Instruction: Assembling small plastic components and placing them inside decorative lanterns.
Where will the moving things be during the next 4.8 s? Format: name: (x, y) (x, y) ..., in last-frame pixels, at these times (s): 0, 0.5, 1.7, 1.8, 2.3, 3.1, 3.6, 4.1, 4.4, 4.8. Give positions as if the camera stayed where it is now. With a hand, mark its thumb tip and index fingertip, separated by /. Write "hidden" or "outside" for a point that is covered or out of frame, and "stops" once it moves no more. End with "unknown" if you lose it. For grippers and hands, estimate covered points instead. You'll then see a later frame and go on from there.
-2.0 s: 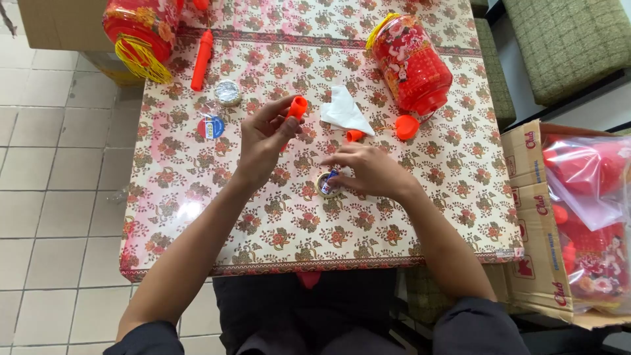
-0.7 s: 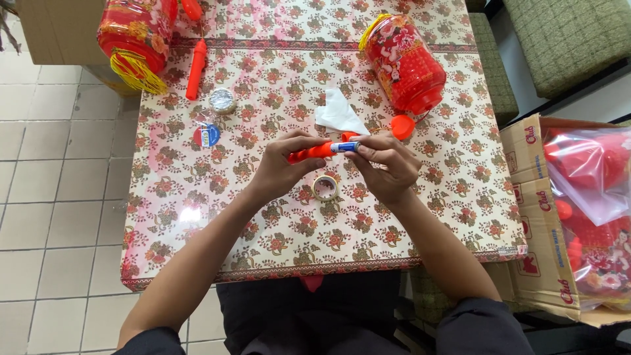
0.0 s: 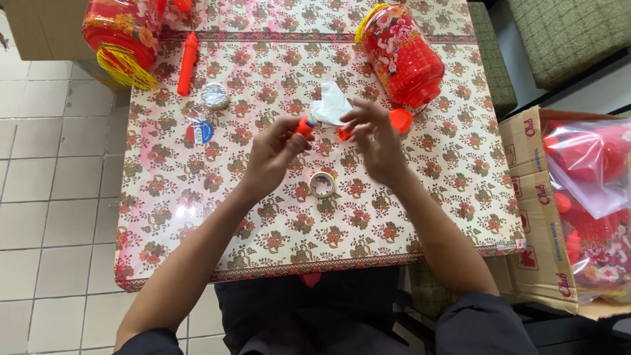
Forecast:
orange handle tube: (299, 133) (291, 134) (304, 146) (306, 149) (306, 153) (308, 152) (305, 154) (312, 153) (308, 146) (300, 134)
orange wired handle cap: (345, 133) (343, 132) (341, 134) (335, 138) (331, 148) (334, 148) (334, 151) (338, 151) (344, 139) (344, 139)
red decorative lantern: (402, 56) (402, 56) (386, 65) (385, 64) (386, 65) (386, 65) (386, 65) (386, 65) (389, 65) (394, 65)
blue and white battery: (311, 122) (301, 118) (321, 137) (324, 142) hidden hidden hidden hidden hidden hidden
left hand: (305, 138)/(313, 125) (292, 130)/(303, 119) (310, 147)/(320, 137) (312, 153)/(322, 141) (315, 157)/(322, 144) (319, 161)/(321, 144) (317, 161)/(316, 148) (316, 160)/(318, 149) (313, 152)/(314, 131) (287, 119)/(297, 120)
right hand: (359, 129)/(353, 104) (344, 138)/(344, 126) (333, 141)/(341, 127) (335, 146)/(338, 133) (333, 150)/(332, 142) (332, 155)/(333, 140) (331, 157)/(331, 146) (332, 156)/(334, 147) (341, 148)/(342, 138) (340, 145)/(342, 132)

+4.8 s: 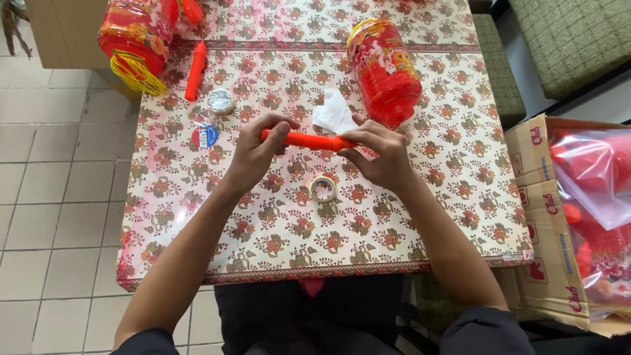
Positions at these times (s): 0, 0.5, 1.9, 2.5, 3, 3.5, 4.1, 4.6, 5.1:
orange wired handle cap: (342, 144) (350, 135) (352, 134) (352, 135) (349, 134) (350, 135) (342, 143) stops
left hand: (286, 124)/(296, 125) (301, 141)/(295, 108) (307, 145)/(299, 109) (296, 134)/(296, 120) (282, 122)/(303, 129) (306, 146)/(303, 130) (306, 147)/(307, 136) (300, 147)/(300, 156) (308, 148)/(308, 139)
right hand: (338, 150)/(340, 138) (345, 142)/(349, 131) (347, 136)/(349, 129) (343, 138)/(346, 127) (344, 140)/(348, 127) (342, 140)/(345, 128) (335, 149)/(337, 140) (329, 155)/(330, 140) (331, 154)/(336, 141)

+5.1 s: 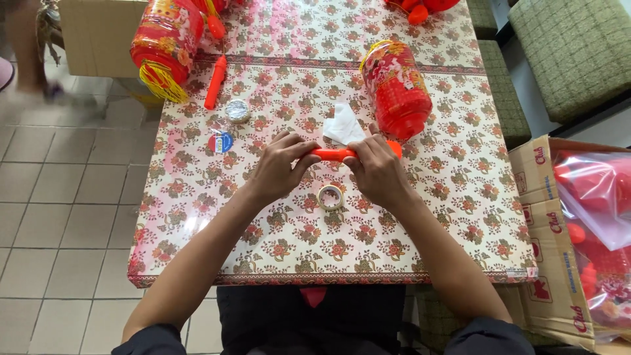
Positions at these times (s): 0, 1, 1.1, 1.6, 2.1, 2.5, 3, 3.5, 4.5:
orange handle tube: (317, 155) (314, 157) (316, 154) (317, 155) (318, 155) (317, 154) (320, 160) (313, 158) (301, 162)
orange wired handle cap: (347, 155) (339, 159) (345, 155) (340, 158) (344, 157) (343, 155) (340, 156) (338, 153) (333, 161)
red decorative lantern: (396, 89) (396, 89) (396, 89) (396, 89) (396, 89) (396, 89) (396, 89) (391, 90) (402, 64)
left hand: (318, 157)/(318, 148) (322, 162)/(320, 155) (320, 158)/(318, 151) (323, 160)/(319, 151) (316, 153)/(317, 149) (320, 154)/(317, 149) (322, 167)/(329, 158) (319, 163)/(322, 157) (316, 163)/(318, 158)
right hand: (340, 162)/(345, 151) (336, 162)/(341, 151) (330, 168)/(339, 146) (332, 168)/(342, 152) (334, 163)/(341, 148) (334, 162)/(341, 146) (334, 163)/(340, 147) (410, 112)/(407, 98) (456, 98)/(408, 90)

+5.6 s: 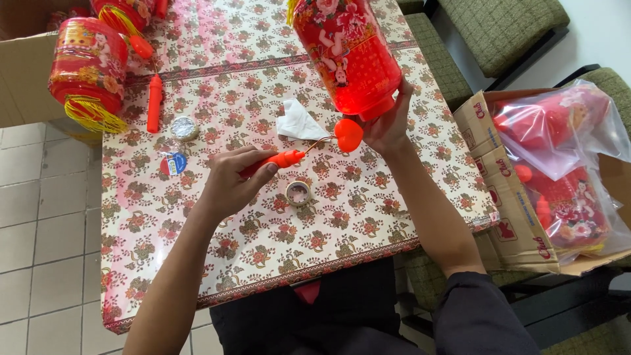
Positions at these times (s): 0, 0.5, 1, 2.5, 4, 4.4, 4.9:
orange handle tube: (262, 164) (264, 165) (264, 157) (278, 161) stops
red decorative lantern: (347, 51) (348, 53) (333, 59) (325, 85) stops
right hand: (401, 80)/(362, 71) (406, 76)/(361, 72) (385, 68)/(350, 69) (294, 162)/(293, 150) (292, 163)/(289, 150) stops

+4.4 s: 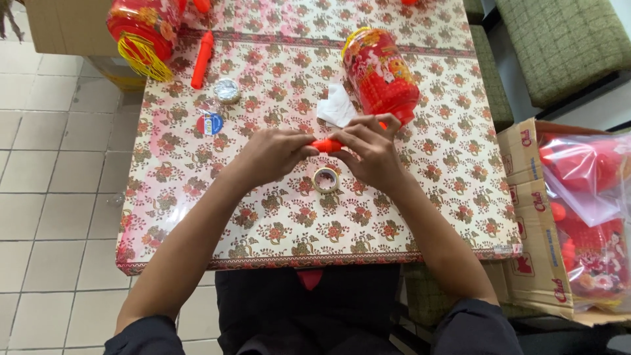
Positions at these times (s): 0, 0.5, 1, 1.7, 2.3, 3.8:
left hand: (314, 154)/(314, 145) (316, 154)/(317, 141) (316, 149)/(316, 138) (316, 144)/(315, 136) (315, 144)/(314, 135) (310, 142)/(312, 136)

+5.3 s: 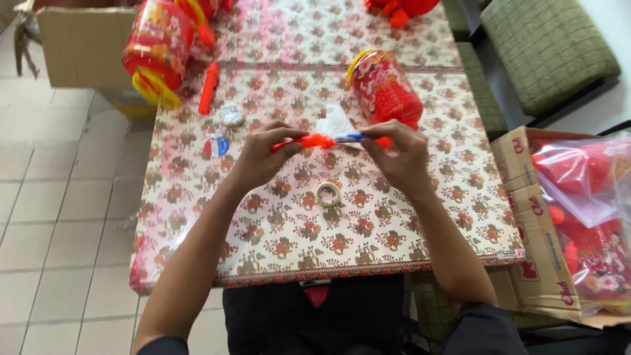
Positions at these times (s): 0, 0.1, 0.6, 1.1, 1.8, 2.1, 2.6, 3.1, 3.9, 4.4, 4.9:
orange handle tube: (296, 143) (290, 135) (289, 133) (295, 146) (299, 113) (254, 95) (270, 119) (288, 131) (292, 146) (282, 137) (299, 144)
blue and white battery: (349, 138) (354, 148) (329, 192) stops
blue and white battery: hidden hidden hidden hidden (340, 127) (338, 151) (337, 195) (331, 192) stops
left hand: (302, 146)/(304, 135) (294, 138)/(296, 125) (292, 136)/(293, 123) (301, 154)/(298, 139) (295, 109)/(273, 98) (248, 101)/(234, 106) (265, 113)/(281, 119) (286, 125)/(299, 137) (303, 150)/(294, 149) (292, 142)/(284, 135) (307, 152)/(307, 135)
right hand: (357, 142)/(360, 134) (365, 151)/(367, 144) (337, 195)/(335, 188) (324, 149)/(313, 142) (356, 127)/(346, 124) (352, 151)/(348, 144) (347, 198)/(347, 195) (341, 199)/(340, 190) (336, 151)/(336, 141) (322, 146)/(317, 136) (324, 148)/(326, 131)

